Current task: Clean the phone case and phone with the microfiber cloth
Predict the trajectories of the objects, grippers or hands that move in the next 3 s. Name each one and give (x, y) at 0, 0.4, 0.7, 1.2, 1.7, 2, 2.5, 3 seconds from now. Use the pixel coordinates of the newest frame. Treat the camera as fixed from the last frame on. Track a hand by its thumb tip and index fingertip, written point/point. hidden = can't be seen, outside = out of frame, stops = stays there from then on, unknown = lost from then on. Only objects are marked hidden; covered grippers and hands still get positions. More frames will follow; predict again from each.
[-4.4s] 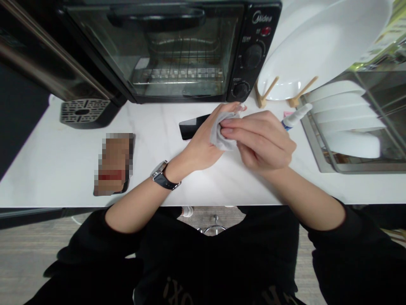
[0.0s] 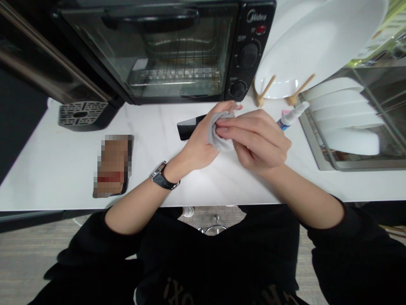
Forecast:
light grey microfiber cloth: (219, 132) (230, 113) (234, 109) (219, 134) (217, 133) (230, 111) (231, 112) (220, 133)
clear phone case: hidden (223, 127) (224, 125) (231, 115) (230, 114) (222, 127) (222, 127) (231, 114)
right hand: (230, 138)/(215, 133) (242, 120)/(229, 109) (244, 115)/(233, 106) (234, 140)/(220, 134) (230, 138)/(216, 133) (241, 119)/(226, 110) (241, 120)/(228, 112) (233, 138)/(217, 135)

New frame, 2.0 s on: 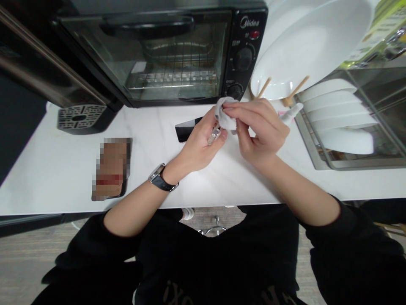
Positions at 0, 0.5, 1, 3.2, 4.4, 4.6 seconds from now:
light grey microfiber cloth: (225, 114) (226, 114) (216, 135) (220, 126) (213, 136) (216, 134)
clear phone case: (218, 129) (218, 128) (227, 116) (214, 134) (227, 117) (226, 115)
left hand: (228, 134)/(238, 106) (228, 135)/(238, 109) (238, 142)/(238, 114) (228, 137)/(235, 110) (236, 138)/(240, 115) (235, 138)/(238, 113)
right hand: (236, 121)/(222, 112) (237, 122)/(223, 114) (229, 140)/(213, 137) (229, 134)/(214, 126) (225, 142)/(212, 137) (227, 139)/(211, 136)

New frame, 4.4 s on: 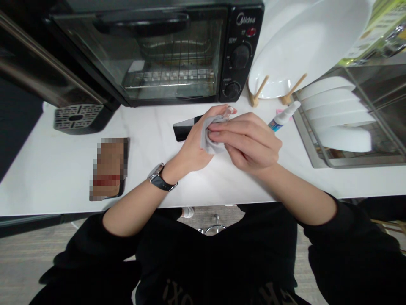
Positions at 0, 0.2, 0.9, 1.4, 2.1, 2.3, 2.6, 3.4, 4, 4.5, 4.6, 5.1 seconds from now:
light grey microfiber cloth: (209, 136) (212, 133) (222, 112) (208, 138) (225, 109) (226, 109) (216, 122) (222, 112) (219, 118) (211, 138) (222, 129) (240, 108)
clear phone case: (224, 116) (223, 114) (214, 128) (223, 117) (216, 127) (216, 127) (211, 135) (214, 129) (212, 133) (224, 116) (213, 146) (207, 136)
left hand: (233, 137)/(237, 114) (232, 136)/(235, 111) (223, 136)/(231, 106) (232, 141)/(235, 112) (224, 134)/(231, 105) (224, 135)/(231, 104) (226, 134)/(235, 109) (223, 134)/(232, 105) (228, 134)/(234, 110) (238, 144)/(240, 107) (235, 149)/(242, 104) (221, 107)/(225, 118)
right hand: (222, 141)/(208, 136) (224, 138)/(207, 135) (234, 118)/(218, 112) (222, 144)/(204, 142) (237, 114)/(220, 107) (237, 114)/(222, 107) (229, 127)/(212, 122) (233, 117)/(217, 111) (231, 122)/(214, 117) (221, 144)/(203, 144) (231, 134)/(214, 128) (253, 106)/(239, 99)

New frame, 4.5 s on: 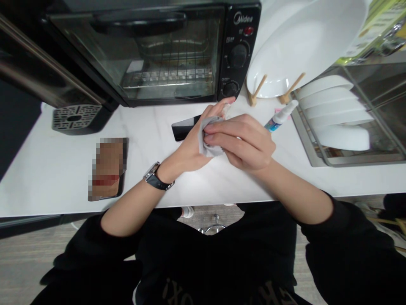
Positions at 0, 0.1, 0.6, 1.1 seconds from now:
light grey microfiber cloth: (208, 137) (219, 129) (237, 107) (214, 109)
clear phone case: (221, 115) (210, 146) (205, 136) (203, 137)
left hand: (235, 143)/(237, 106) (233, 149)/(240, 104) (219, 107)/(223, 118) (214, 117)/(216, 128)
right hand: (218, 143)/(200, 143) (229, 133)/(211, 127) (250, 106)/(236, 98) (227, 115)/(209, 107)

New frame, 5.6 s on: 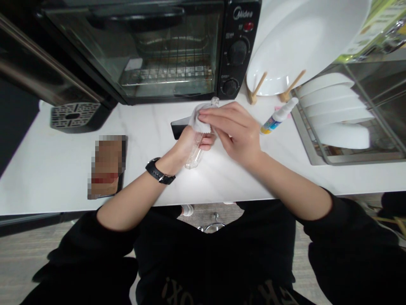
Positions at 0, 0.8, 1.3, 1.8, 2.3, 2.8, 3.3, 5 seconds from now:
light grey microfiber cloth: (200, 120) (193, 138) (184, 156) (202, 119) (200, 122) (183, 159) (203, 116) (202, 118)
clear phone case: (199, 139) (198, 134) (198, 130) (201, 138) stops
right hand: (213, 128)/(195, 119) (203, 143)/(184, 140) (197, 157)/(181, 159) (214, 125)/(196, 118) (213, 128)/(195, 122) (195, 160)/(181, 162) (215, 124)/(198, 116) (215, 124)/(197, 118)

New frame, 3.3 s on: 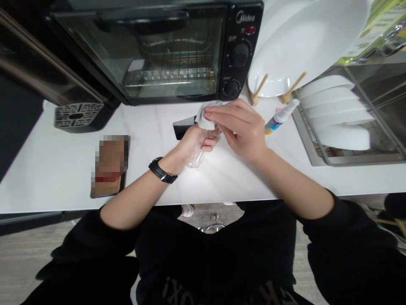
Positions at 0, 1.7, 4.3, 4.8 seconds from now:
light grey microfiber cloth: (206, 117) (204, 119) (192, 146) (188, 157)
right hand: (217, 125)/(201, 116) (217, 125)/(200, 118) (202, 151)/(186, 152) (200, 158)/(186, 159)

